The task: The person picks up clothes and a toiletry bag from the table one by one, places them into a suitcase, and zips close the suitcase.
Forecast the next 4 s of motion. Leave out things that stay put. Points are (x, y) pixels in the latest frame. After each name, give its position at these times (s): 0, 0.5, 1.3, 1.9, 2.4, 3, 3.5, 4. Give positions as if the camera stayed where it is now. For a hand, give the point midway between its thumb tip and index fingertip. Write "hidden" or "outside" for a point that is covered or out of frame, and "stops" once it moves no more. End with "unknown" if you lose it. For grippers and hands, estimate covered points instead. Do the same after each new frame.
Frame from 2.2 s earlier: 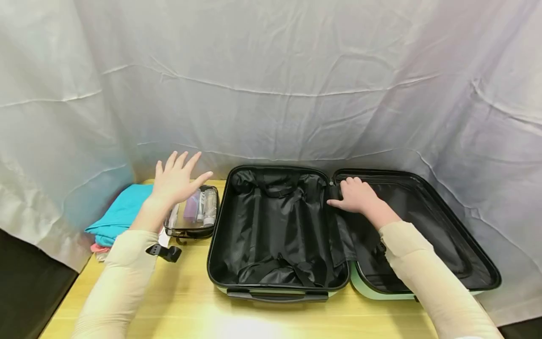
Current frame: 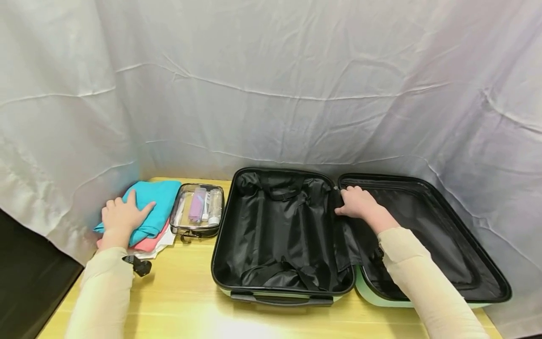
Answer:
folded turquoise garment: (146, 209) (147, 211) (149, 211) (148, 212) (147, 211) (137, 202) (137, 189) (147, 183)
left hand: (145, 196) (146, 198) (150, 199) (149, 199) (151, 198) (135, 181) (134, 170) (147, 163)

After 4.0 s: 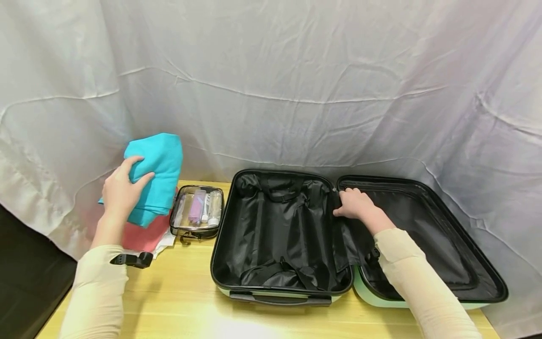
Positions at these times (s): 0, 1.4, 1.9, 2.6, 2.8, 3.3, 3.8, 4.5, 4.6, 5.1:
folded turquoise garment: (152, 176) (206, 165) (225, 165) (247, 173) (252, 178) (257, 184) (261, 193) (264, 205) (263, 207) (259, 214)
left hand: (148, 164) (204, 151) (223, 152) (244, 158) (249, 163) (253, 168) (257, 176) (263, 186) (264, 188) (261, 196)

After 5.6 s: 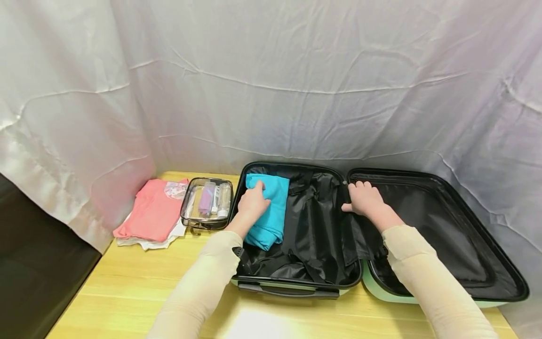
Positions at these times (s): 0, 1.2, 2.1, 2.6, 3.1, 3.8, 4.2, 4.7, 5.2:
left hand: (269, 194) (286, 199) (285, 212) (281, 188) unknown

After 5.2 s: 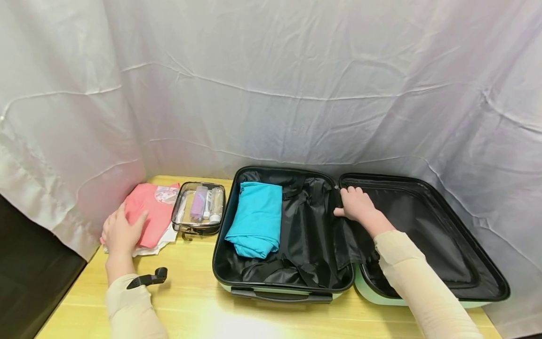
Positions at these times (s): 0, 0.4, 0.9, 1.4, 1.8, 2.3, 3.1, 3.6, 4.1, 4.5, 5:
folded pink shirt with print: (147, 215) (147, 215) (150, 213) (149, 212) (146, 211) (144, 204) (167, 189) (181, 185) (192, 182) (204, 178) (223, 174)
left hand: (137, 206) (141, 212) (144, 213) (143, 213) (136, 210) (133, 201) (161, 186) (174, 183) (184, 180) (194, 175) (212, 172)

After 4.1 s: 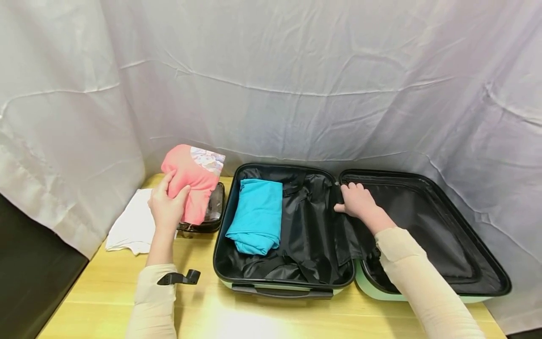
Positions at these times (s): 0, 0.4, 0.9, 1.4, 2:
folded pink shirt with print: (191, 181) (202, 177) (220, 174) (235, 174) (248, 184)
left hand: (183, 178) (194, 172) (211, 169) (226, 169) (240, 178)

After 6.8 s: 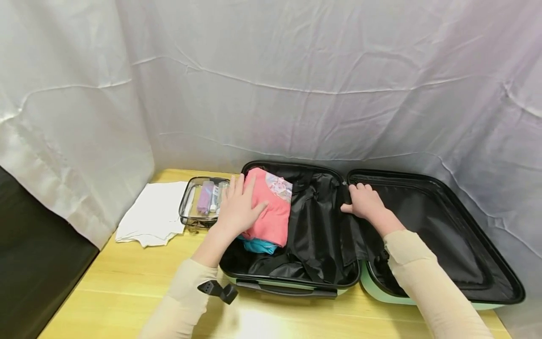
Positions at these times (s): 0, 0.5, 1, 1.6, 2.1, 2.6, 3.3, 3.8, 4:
left hand: (262, 188) (231, 177) (196, 181) (164, 182) (152, 190) (152, 201) stops

